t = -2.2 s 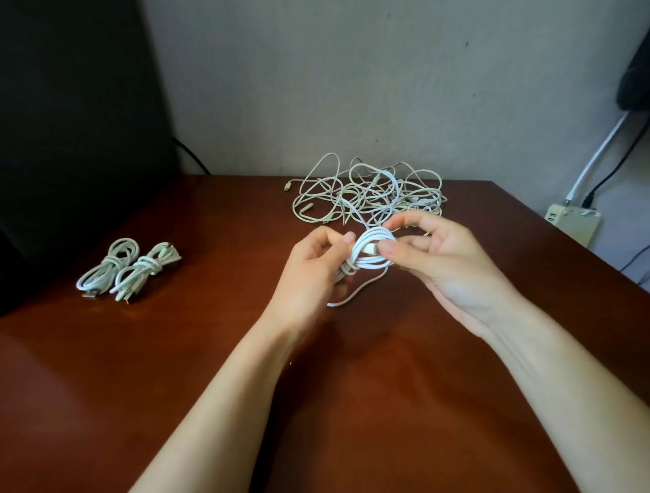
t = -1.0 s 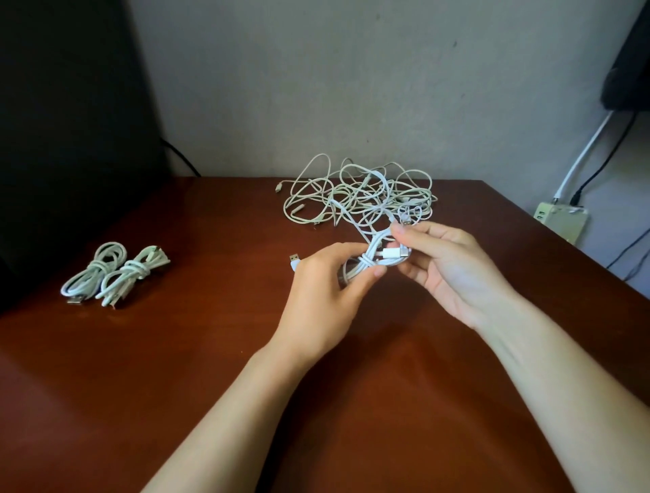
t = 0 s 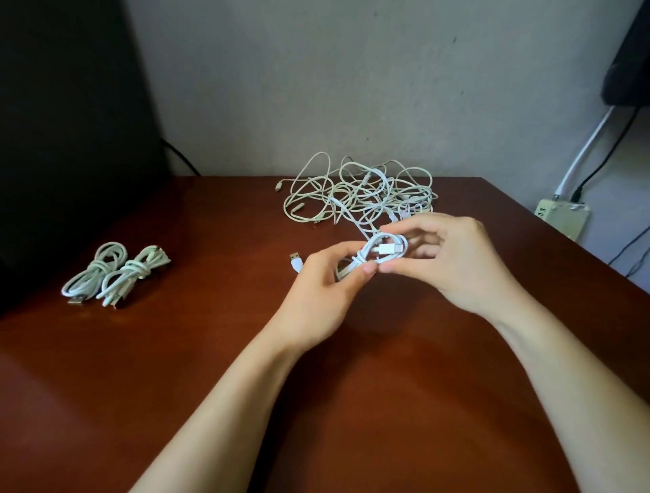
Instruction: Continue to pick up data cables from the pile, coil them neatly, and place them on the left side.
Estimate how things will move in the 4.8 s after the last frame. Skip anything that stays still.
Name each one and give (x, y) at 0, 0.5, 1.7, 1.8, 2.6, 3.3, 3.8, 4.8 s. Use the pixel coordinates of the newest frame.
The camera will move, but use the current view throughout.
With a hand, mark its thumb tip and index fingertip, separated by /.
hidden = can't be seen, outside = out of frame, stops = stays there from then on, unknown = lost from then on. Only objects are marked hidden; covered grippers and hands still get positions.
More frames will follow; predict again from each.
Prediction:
small coiled white data cable: (363, 257) (360, 263) (370, 254) (369, 257) (315, 253) (190, 270) (184, 278) (184, 278)
long thick white USB cable: (350, 219) (350, 219) (350, 219) (350, 219) (350, 219) (350, 219) (350, 219) (352, 279)
left hand: (373, 262)/(383, 248) (369, 268)/(386, 257) (366, 262)/(380, 235) (356, 261)/(365, 241) (325, 261)/(318, 247) (206, 275)/(180, 247) (321, 264)/(299, 226) (327, 238)/(348, 253)
right hand: (377, 272)/(379, 231) (375, 268)/(373, 232) (384, 243)/(371, 224) (388, 243)/(379, 225) (335, 239)/(322, 228) (203, 250)/(196, 259) (324, 232)/(311, 225) (339, 262)/(316, 267)

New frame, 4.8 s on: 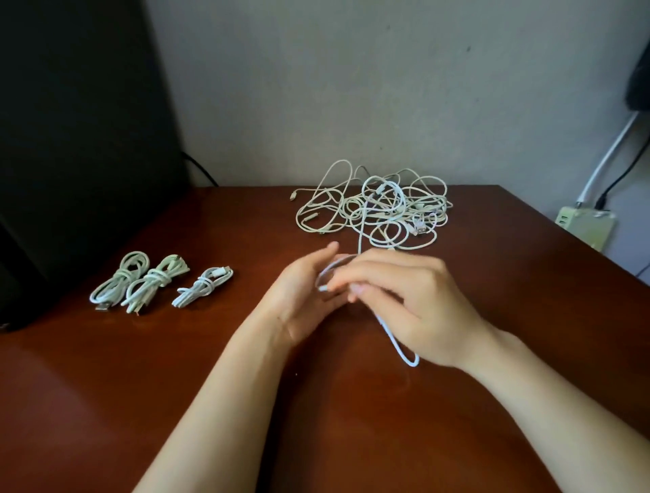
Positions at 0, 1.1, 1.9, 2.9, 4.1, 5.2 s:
long thick white USB cable: (366, 290) (398, 234) (489, 177) (504, 248) (471, 234) (497, 230)
tangled pile of white cables: (376, 208) (386, 220) (394, 227) (399, 225) (403, 218) (392, 235)
left hand: (341, 248)/(362, 264) (358, 248)/(358, 227) (308, 274)/(329, 245) (356, 271)/(357, 263) (320, 256)/(324, 230) (352, 296)/(380, 289)
right hand: (353, 273)/(330, 279) (404, 215)/(386, 234) (509, 177)/(470, 180) (365, 262)/(363, 268) (391, 258)/(354, 218) (420, 218)/(419, 219)

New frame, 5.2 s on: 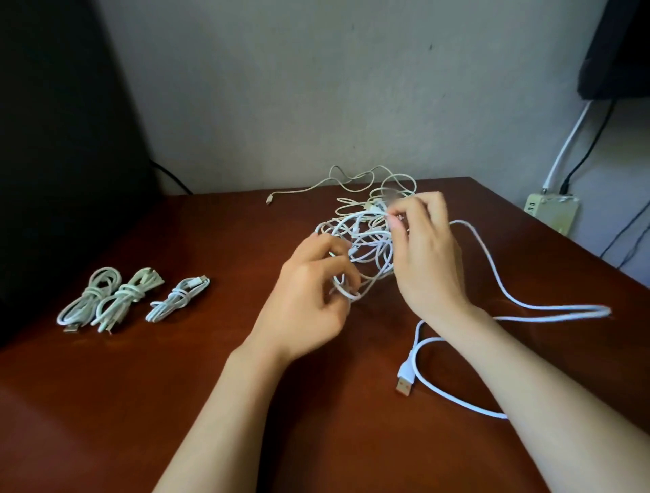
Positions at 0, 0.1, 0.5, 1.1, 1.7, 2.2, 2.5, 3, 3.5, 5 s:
long thick white USB cable: (457, 223) (460, 221) (395, 215) (421, 183) (366, 267) (364, 319) (390, 293) (448, 256) (380, 281) (441, 279)
tangled pile of white cables: (368, 233) (366, 233) (372, 231) (372, 230) (365, 227) (368, 223) (358, 224) (370, 230) (375, 213) (374, 224)
left hand: (329, 296)/(356, 287) (337, 292)/(367, 256) (385, 292)/(381, 252) (285, 266)/(303, 259) (281, 246)/(290, 248) (324, 230)/(335, 257) (357, 268)/(345, 279) (309, 270)/(309, 248) (331, 297)/(367, 297) (309, 286)/(311, 257)
right hand: (390, 214)/(390, 215) (393, 214)/(392, 212) (395, 202)/(395, 200) (451, 175)/(426, 152) (375, 241)/(365, 183) (316, 279)/(309, 262) (361, 213)/(361, 241) (453, 178)/(439, 186) (356, 242)/(325, 236) (329, 281)/(347, 276)

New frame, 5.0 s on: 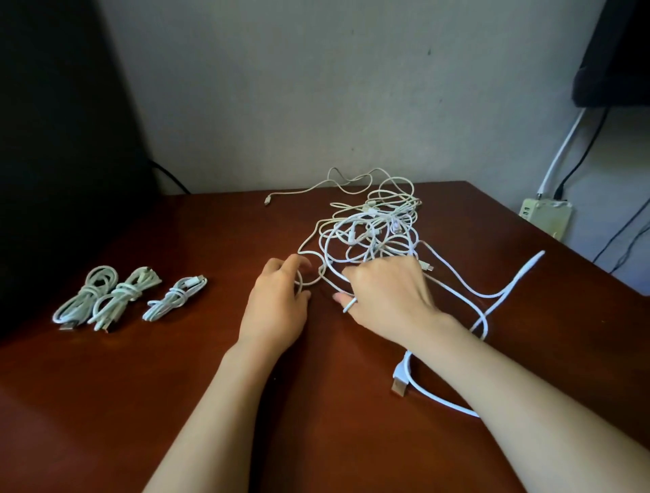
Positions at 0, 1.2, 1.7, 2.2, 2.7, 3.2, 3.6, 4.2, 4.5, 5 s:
long thick white USB cable: (437, 282) hidden hidden (439, 238) (423, 250) (408, 240) (380, 279) (397, 260) (397, 268) (446, 243)
tangled pile of white cables: (372, 226) (372, 227) (365, 211) (358, 211) stops
left hand: (306, 287)/(309, 258) (417, 297)/(417, 271) (388, 240)/(387, 229) (434, 298)/(425, 272) (335, 265)/(334, 275) (267, 223)/(285, 233) (270, 211)/(281, 226) (207, 223)/(219, 208) (222, 230)/(241, 219) (328, 247)/(342, 247)

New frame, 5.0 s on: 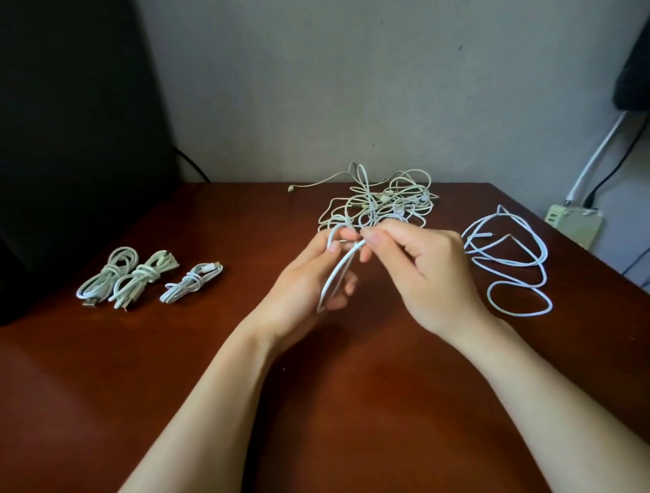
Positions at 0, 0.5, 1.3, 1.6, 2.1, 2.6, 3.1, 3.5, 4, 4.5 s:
long thick white USB cable: (469, 244) (479, 248) (456, 255) (452, 258) (449, 267) (430, 254) (394, 262) (395, 255) (395, 249) (373, 225)
left hand: (346, 241)/(360, 242) (372, 264)/(398, 272) (281, 243)/(307, 235) (288, 239)/(324, 234) (284, 229)/(312, 216) (288, 226)/(306, 214) (364, 253)/(384, 274) (366, 255)/(384, 280) (395, 297)/(398, 287) (354, 241)/(387, 242)
right hand: (370, 224)/(361, 255) (384, 223)/(392, 238) (351, 274)/(357, 280) (343, 283)/(353, 295) (329, 309)/(342, 311) (333, 339)/(355, 334) (353, 272)/(371, 266) (362, 260)/(369, 253) (361, 250)/(373, 252) (382, 227)/(383, 235)

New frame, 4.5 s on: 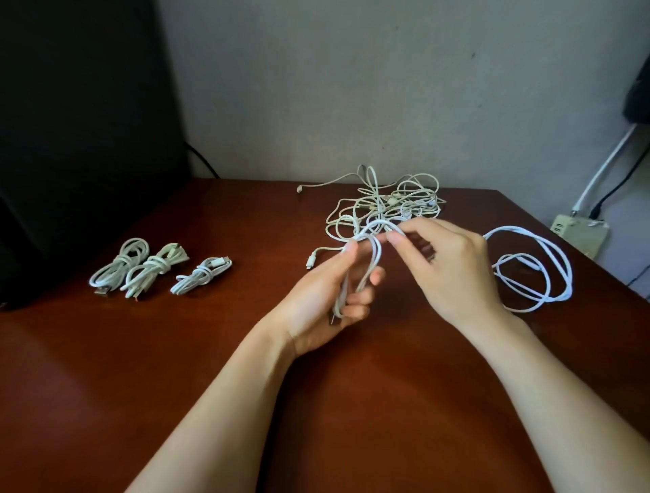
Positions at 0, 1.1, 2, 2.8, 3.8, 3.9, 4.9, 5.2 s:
long thick white USB cable: (384, 226) (367, 262) (330, 271) (346, 290) (375, 252) (360, 268) (362, 244) (343, 207)
left hand: (365, 241)/(397, 243) (347, 238)/(385, 252) (293, 215)/(294, 210) (346, 238)/(353, 248) (359, 290)/(381, 247) (358, 269)/(371, 237) (282, 221)/(297, 206) (301, 223)/(324, 215)
right hand: (393, 228)/(393, 236) (360, 265)/(384, 301) (387, 263)/(402, 254) (343, 277)/(348, 284) (404, 224)/(383, 243) (381, 245)/(386, 273) (487, 256)/(504, 232) (382, 244)/(393, 198)

